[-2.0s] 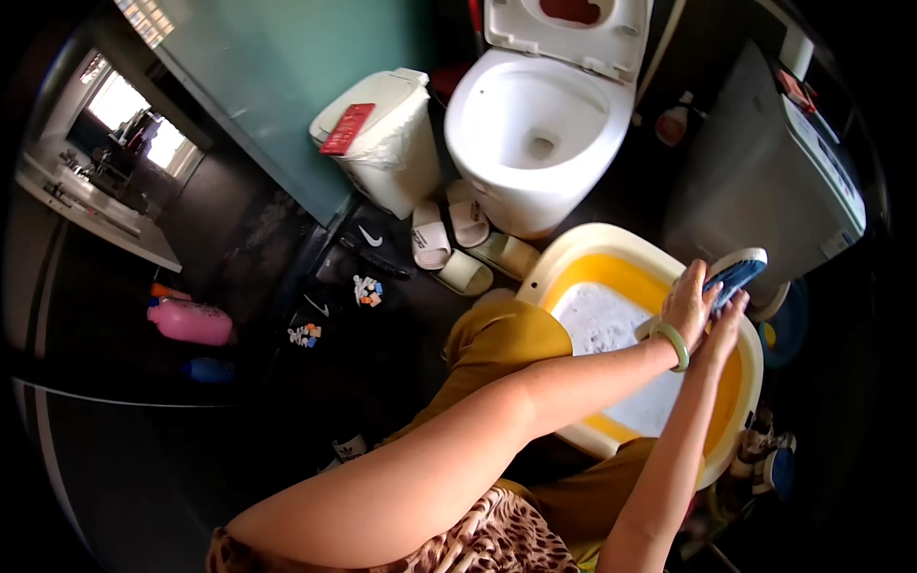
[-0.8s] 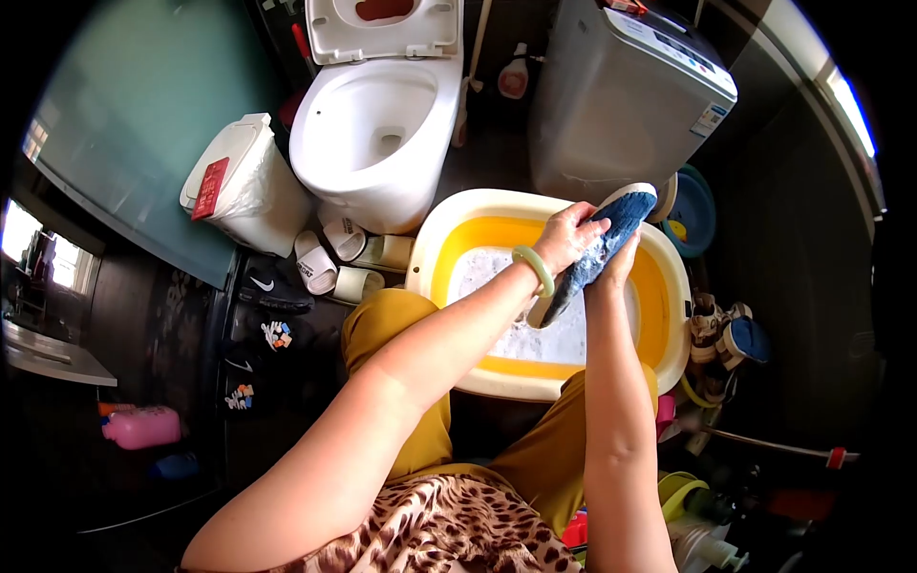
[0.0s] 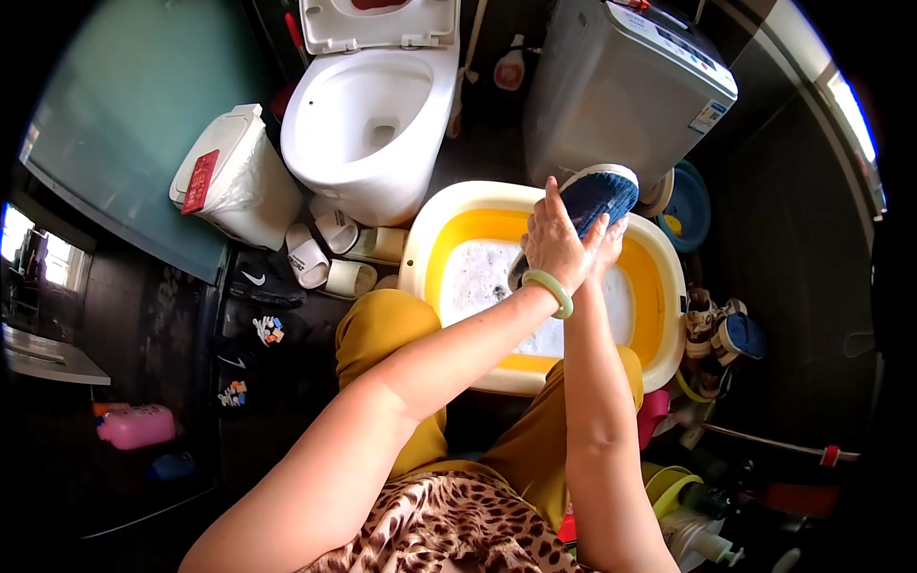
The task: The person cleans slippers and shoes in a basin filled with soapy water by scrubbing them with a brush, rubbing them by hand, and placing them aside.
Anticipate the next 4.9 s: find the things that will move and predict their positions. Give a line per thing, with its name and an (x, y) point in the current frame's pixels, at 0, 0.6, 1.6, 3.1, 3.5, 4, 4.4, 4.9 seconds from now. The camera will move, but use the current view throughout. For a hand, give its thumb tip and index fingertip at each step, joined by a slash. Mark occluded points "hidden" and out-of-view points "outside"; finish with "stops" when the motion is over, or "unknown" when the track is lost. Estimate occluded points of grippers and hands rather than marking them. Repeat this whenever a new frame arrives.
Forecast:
blue slipper with white sole: (585, 212) (597, 207) (591, 215) (588, 216) (599, 224) (593, 230) (594, 230) (571, 205)
left hand: (590, 197)/(536, 156) (600, 191)/(559, 155) (563, 158)/(567, 170) (578, 173)/(557, 186) (578, 169)/(563, 179) (581, 168)/(569, 173) (582, 166)/(574, 174) (535, 132)/(529, 144)
right hand: (612, 194)/(595, 193) (618, 195)/(591, 186) (608, 190)/(589, 179) (594, 162)/(595, 167) (616, 168)/(587, 175) (620, 166)/(587, 173) (622, 166)/(595, 165) (583, 187)/(596, 181)

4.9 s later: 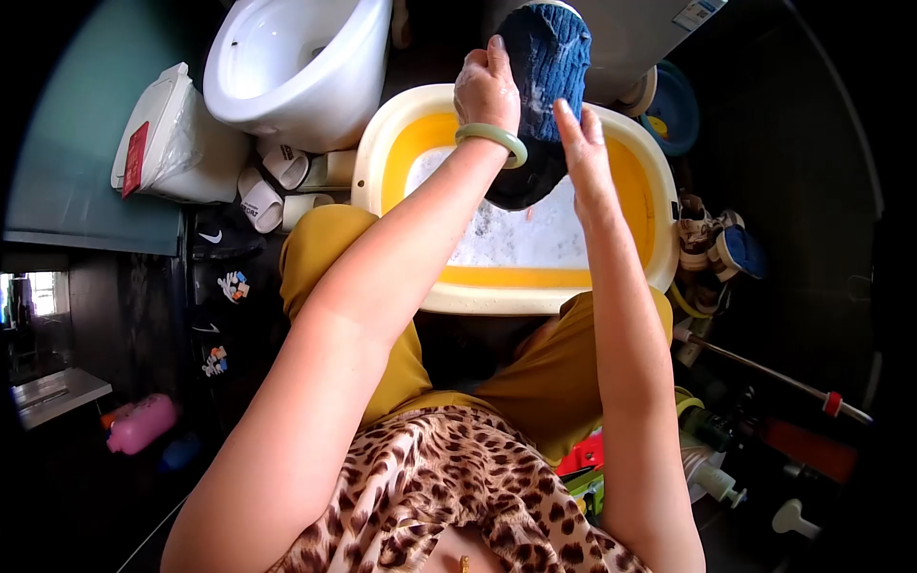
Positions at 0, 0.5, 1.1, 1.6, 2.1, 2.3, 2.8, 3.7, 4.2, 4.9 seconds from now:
blue slipper with white sole: (542, 97) (567, 103) (578, 81) (583, 71) (588, 70) (606, 70) (610, 68) (552, 37) (619, 56) (610, 60)
left hand: (486, 16)/(484, 34) (535, 59)/(508, 68) (560, 69)/(538, 78) (562, 52)/(544, 68) (556, 62)/(543, 78) (572, 64)/(557, 73) (570, 60)/(558, 72) (525, 35)/(510, 49) (588, 71)/(563, 78) (591, 70)/(563, 70)
right hand: (553, 74)/(570, 72) (595, 71)/(599, 77) (588, 74)/(545, 74) (598, 63)/(555, 69) (590, 71)/(559, 80) (609, 72)/(572, 80) (608, 73)/(574, 79) (584, 67)/(576, 59) (584, 76)/(548, 71) (579, 66)/(547, 64)

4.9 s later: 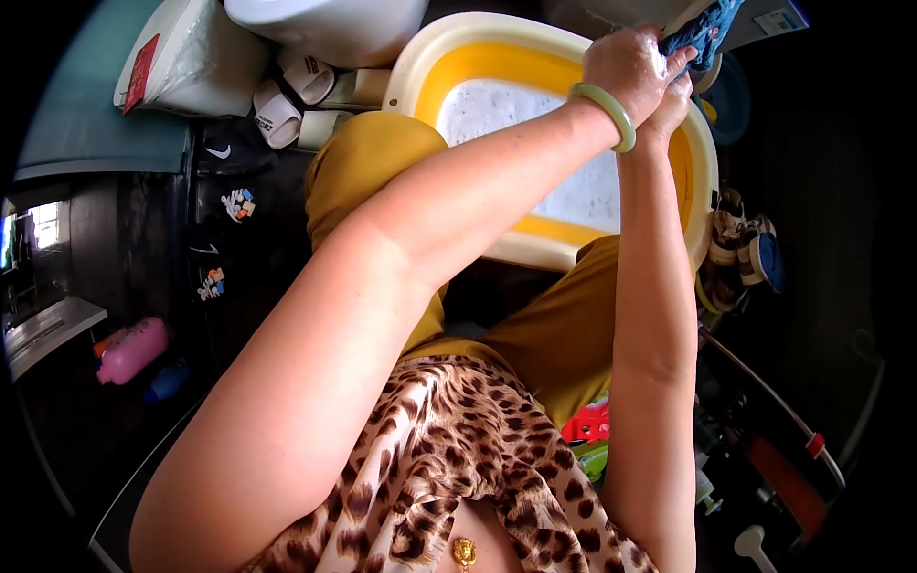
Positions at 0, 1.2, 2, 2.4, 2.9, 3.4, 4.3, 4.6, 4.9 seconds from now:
blue slipper with white sole: (695, 36) (670, 0) (611, 58) (633, 89) (784, 224) (756, 269) (788, 278) stops
left hand: (678, 39)/(643, 30) (656, 26)/(625, 25) (544, 6)/(517, 23) (545, 14)/(530, 36) (597, 80)/(580, 77) (552, 102)/(543, 106) (561, 109)/(565, 95) (574, 143)/(583, 130) (574, 131)/(574, 123)
right hand: (660, 32)/(623, 21) (633, 23)/(602, 20) (633, 78)/(593, 62) (598, 69)/(566, 66) (795, 209)/(798, 210) (758, 253)/(763, 264) (609, 113)/(602, 85) (516, 98)/(502, 88) (605, 116)/(601, 118)

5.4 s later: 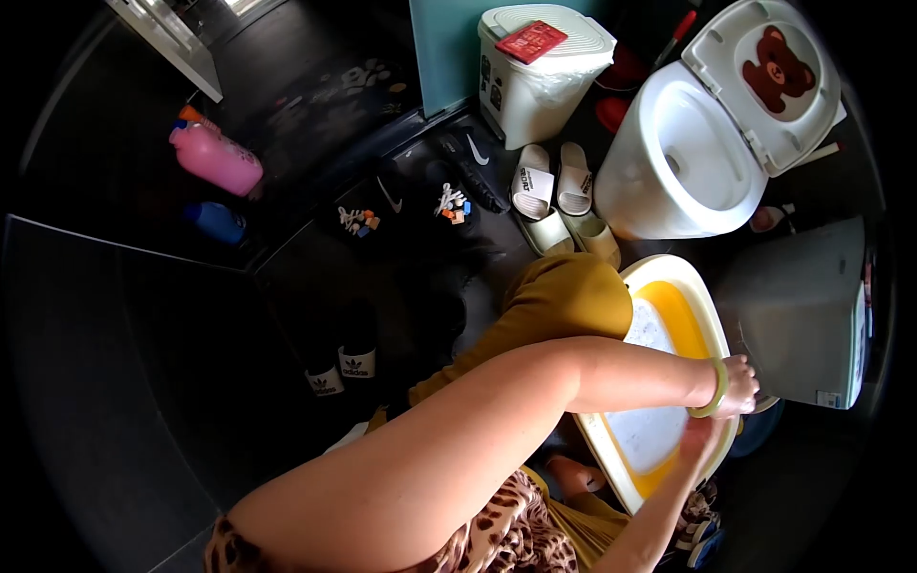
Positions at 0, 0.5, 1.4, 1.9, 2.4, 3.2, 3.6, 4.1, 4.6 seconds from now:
black leather sneaker with tongue label: hidden (446, 319) (446, 319) (434, 336) (442, 333) (443, 324) stops
black lace-up sneaker: hidden (458, 270) (458, 270) (458, 270) (458, 270) (447, 271) (449, 296) stops
left hand: (721, 391)/(724, 383) (466, 129)/(472, 116) (432, 281)/(440, 251) (407, 280)/(411, 276) (374, 314)/(370, 308) (414, 283)/(388, 270) (389, 277)/(373, 280) (398, 220)/(417, 199) (402, 219)/(418, 202)
right hand: (708, 377)/(707, 363) (705, 384)/(709, 373) (670, 404)/(671, 394) (666, 406)/(667, 396) (661, 406)/(662, 395) (655, 403)/(657, 393) (656, 389)/(656, 379) (651, 401)/(651, 392) (645, 409)/(645, 401)

